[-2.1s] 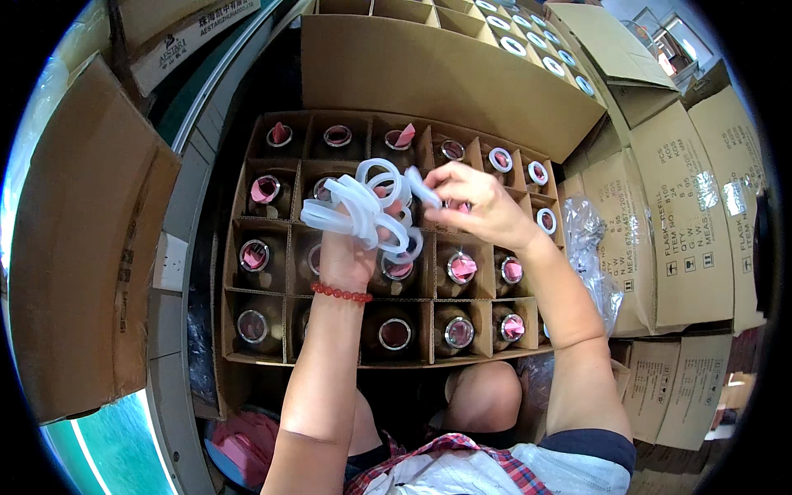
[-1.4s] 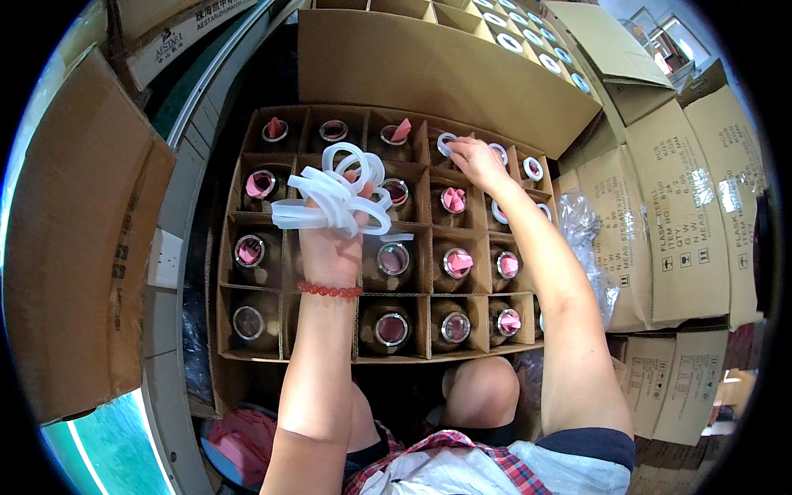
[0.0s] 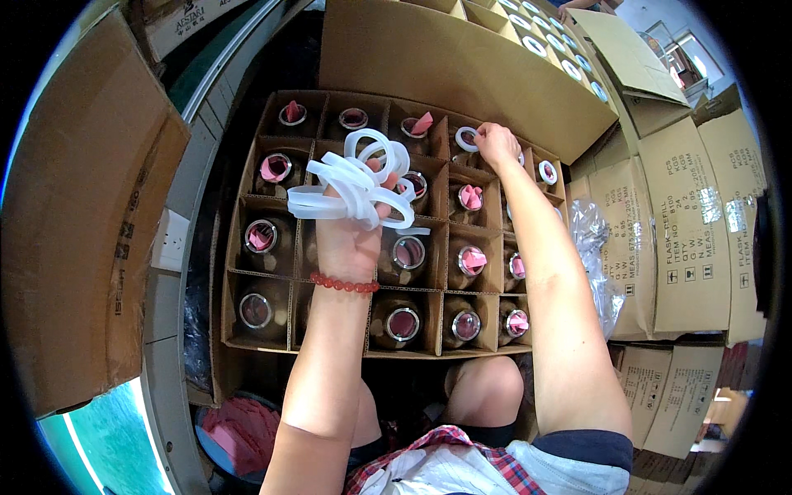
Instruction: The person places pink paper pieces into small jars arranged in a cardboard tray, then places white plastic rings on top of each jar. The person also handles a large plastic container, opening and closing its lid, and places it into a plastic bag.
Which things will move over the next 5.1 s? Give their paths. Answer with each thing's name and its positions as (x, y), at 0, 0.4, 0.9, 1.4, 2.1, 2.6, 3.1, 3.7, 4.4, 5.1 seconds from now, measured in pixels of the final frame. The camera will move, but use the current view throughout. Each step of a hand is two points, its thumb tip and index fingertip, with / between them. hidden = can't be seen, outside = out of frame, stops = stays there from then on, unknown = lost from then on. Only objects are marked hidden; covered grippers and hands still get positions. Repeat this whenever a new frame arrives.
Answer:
bunch of white plastic rings: (354, 182) (354, 181) (350, 176) (334, 174) (329, 174) (327, 173) (322, 174) (316, 183) (257, 185) (270, 185)
white plastic ring: (413, 231) (413, 231) (413, 231) (411, 229) (416, 120) (413, 125) stops
white plastic ring: hidden hidden hidden hidden hidden hidden hidden (339, 144) (355, 119) (341, 118)
left hand: (335, 168)/(357, 163) (338, 169)/(357, 162) (329, 166)/(351, 161) (310, 168)/(336, 155) (302, 168)/(327, 155) (301, 167)/(326, 154) (296, 168)/(320, 154) (302, 168)/(323, 160) (228, 183)/(248, 163) (244, 176)/(263, 160)
right hand: (481, 137)/(483, 133) (479, 146)/(481, 141) (474, 158)/(480, 137) (434, 240)/(429, 231) (419, 132)/(427, 123) (426, 140)/(420, 129) (436, 142)/(426, 132) (353, 148)/(345, 122) (369, 136)/(365, 127) (313, 152)/(308, 144)

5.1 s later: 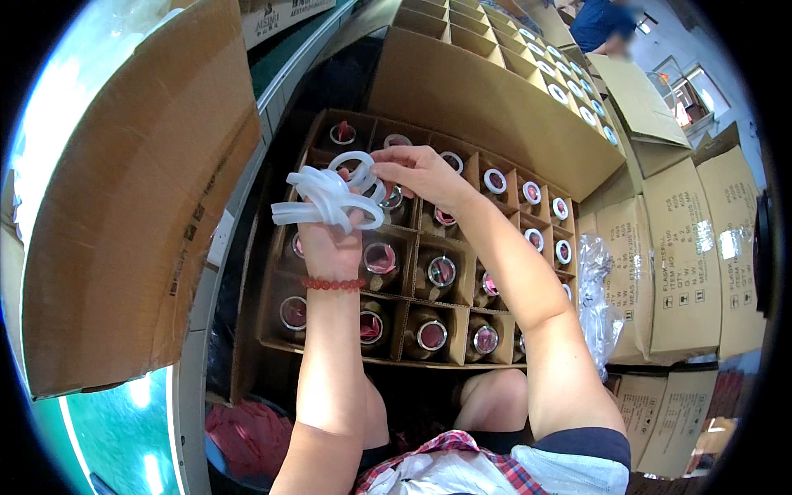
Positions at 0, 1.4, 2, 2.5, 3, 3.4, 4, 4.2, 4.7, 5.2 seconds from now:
bunch of white plastic rings: (329, 196) (378, 211) (409, 262) (396, 248) (387, 236) (350, 209) (393, 225) (437, 256) (436, 266) (431, 257)
white plastic ring: (351, 168) (401, 154) (348, 117) (347, 132) stops
white plastic ring: hidden hidden hidden hidden hidden hidden (424, 166) (407, 139) (323, 178) (326, 179)
left hand: (306, 183)/(324, 172) (380, 184)/(392, 179) (393, 257)/(439, 237) (389, 250)/(431, 222) (379, 228)/(419, 203) (339, 192)/(359, 177) (402, 218)/(407, 184) (442, 252)/(464, 218) (453, 263)/(469, 232) (442, 249)/(461, 209)
right hand: (376, 171)/(367, 163) (425, 191)/(418, 168) (360, 129)/(357, 119) (365, 146)/(356, 140) (354, 144)/(339, 133) (362, 120)/(357, 112) (458, 164)/(445, 163) (422, 147)/(421, 145) (344, 191)/(340, 180) (354, 182)/(341, 167)

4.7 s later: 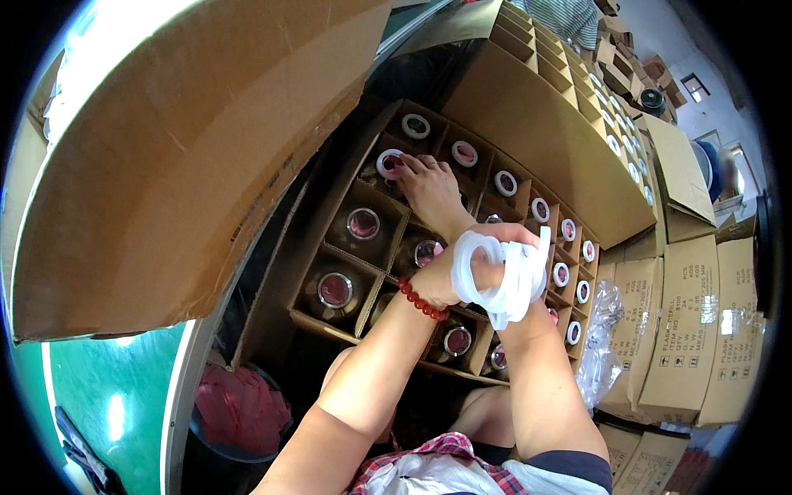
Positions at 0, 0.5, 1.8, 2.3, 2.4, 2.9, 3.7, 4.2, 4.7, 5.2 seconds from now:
bunch of white plastic rings: (502, 275) (500, 266) (458, 221) (395, 184) (393, 182) (387, 180) (437, 204) (421, 193) (432, 196) (437, 200)
white plastic ring: hidden hidden hidden hidden hidden hidden (493, 210) (480, 280) stops
left hand: (522, 276)/(536, 252) (516, 261)/(532, 229) (462, 194)/(474, 194) (376, 163)/(389, 157) (374, 161)/(390, 155) (356, 160)/(382, 150) (434, 173)/(457, 174) (404, 165)/(427, 167) (413, 168)/(437, 170) (422, 170)/(441, 176)
right hand: (404, 182)/(403, 170) (416, 176)/(407, 158) (492, 232)/(490, 205) (458, 215)/(455, 206) (456, 222)/(452, 211) (452, 213)/(448, 192) (507, 228)/(508, 210) (488, 310)/(484, 290) (481, 304)/(476, 285) (491, 308)/(484, 292)

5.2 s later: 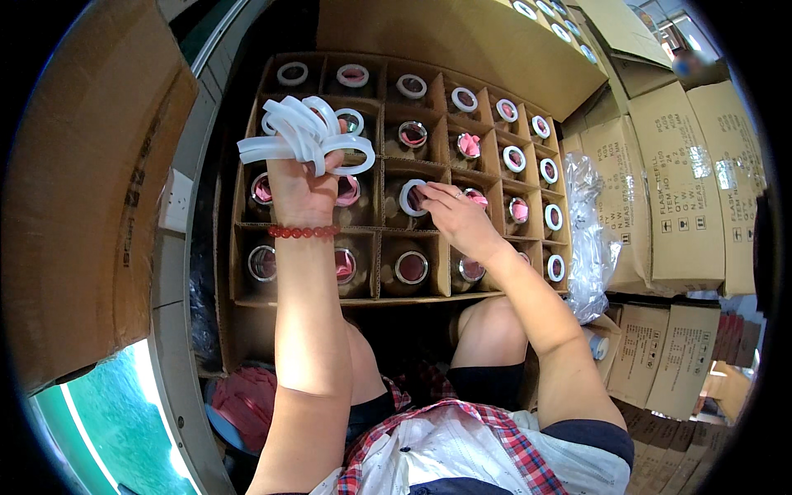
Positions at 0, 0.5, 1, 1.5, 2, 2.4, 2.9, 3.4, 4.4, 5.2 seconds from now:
bunch of white plastic rings: (306, 136) (314, 135) (327, 137) (302, 137) (302, 137) (305, 136) (321, 132) (409, 176) (481, 334) (404, 237)
white plastic ring: hidden hidden hidden (413, 116) (414, 122) (410, 136) stops
white plastic ring: hidden hidden hidden hidden hidden hidden hidden hidden (505, 307) (516, 206)
left hand: (276, 116)/(300, 111) (288, 114)/(311, 111) (307, 120)/(332, 114) (290, 125)/(310, 115) (292, 123)/(312, 115) (296, 123)/(315, 114) (306, 120)/(327, 110) (417, 152)/(427, 160) (487, 334)/(492, 316) (413, 221)/(421, 217)
right hand: (439, 218)/(423, 205) (427, 212)/(407, 190) (410, 182)/(417, 137) (431, 132)/(428, 117) (432, 135)/(425, 119) (433, 156)/(415, 142) (437, 150)/(425, 138) (449, 186)/(438, 170) (518, 300)/(513, 291) (517, 218)/(517, 211)

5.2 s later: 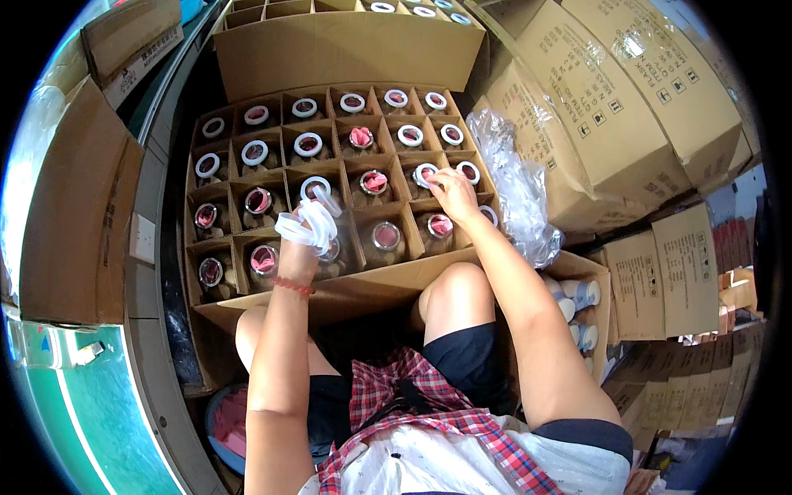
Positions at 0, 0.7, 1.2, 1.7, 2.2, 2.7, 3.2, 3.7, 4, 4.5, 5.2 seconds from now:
bunch of white plastic rings: (311, 224) (323, 221) (309, 222) (310, 220) (316, 215) (330, 224) (316, 219) stops
white plastic ring: hidden (347, 204) (353, 166) (362, 140) stops
white plastic ring: hidden hidden hidden hidden hidden (364, 199) (372, 186) (375, 180) (373, 180) (375, 181) (381, 178)
left hand: (311, 208)/(322, 205) (319, 203)/(328, 200) (309, 201)/(319, 199) (311, 201)/(320, 196) (312, 201)/(320, 201) (333, 207)/(333, 206) (319, 205)/(322, 201) stops
right hand: (431, 186)/(429, 180) (432, 189)/(424, 176) (364, 185)/(359, 174) (370, 148)/(366, 141) (373, 150)/(365, 134) (373, 191)/(370, 177) (388, 197)/(382, 187) (388, 188)/(384, 171) (386, 188)/(379, 176) (397, 193)/(380, 185) (389, 172)/(386, 166)

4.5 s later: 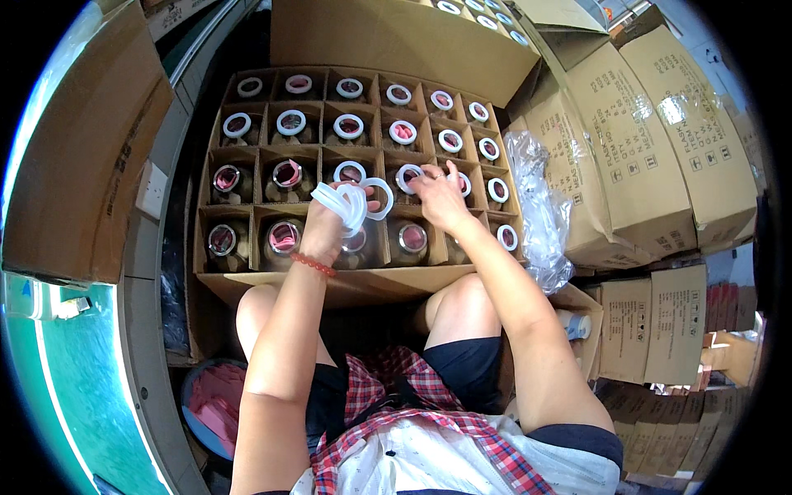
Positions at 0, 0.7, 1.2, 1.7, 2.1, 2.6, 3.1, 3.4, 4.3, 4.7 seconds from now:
bunch of white plastic rings: (350, 204) (352, 205) (351, 207) (343, 202) (349, 207) (356, 253) (333, 280) (344, 280) (338, 274) (327, 267)
white plastic ring: hidden hidden hidden hidden hidden (419, 244) (467, 237) (462, 233) (472, 245) (472, 245)
white plastic ring: hidden hidden hidden hidden hidden hidden hidden hidden (374, 276) (415, 233)
left hand: (352, 185)/(360, 185) (351, 187)/(360, 186) (352, 186)/(360, 185) (348, 182)/(359, 180) (351, 190)/(358, 186) (369, 240)/(378, 232) (337, 263)/(347, 263) (343, 266)/(356, 259) (346, 260)/(352, 246) (327, 256)/(328, 241)
right hand: (430, 195)/(413, 183) (426, 172)/(424, 166) (418, 189)/(415, 180) (420, 198)/(410, 190) (419, 199)/(409, 180) (434, 243)/(425, 235) (470, 248)/(465, 243) (466, 246)/(457, 236) (390, 276)/(382, 267) (424, 248)/(420, 240)

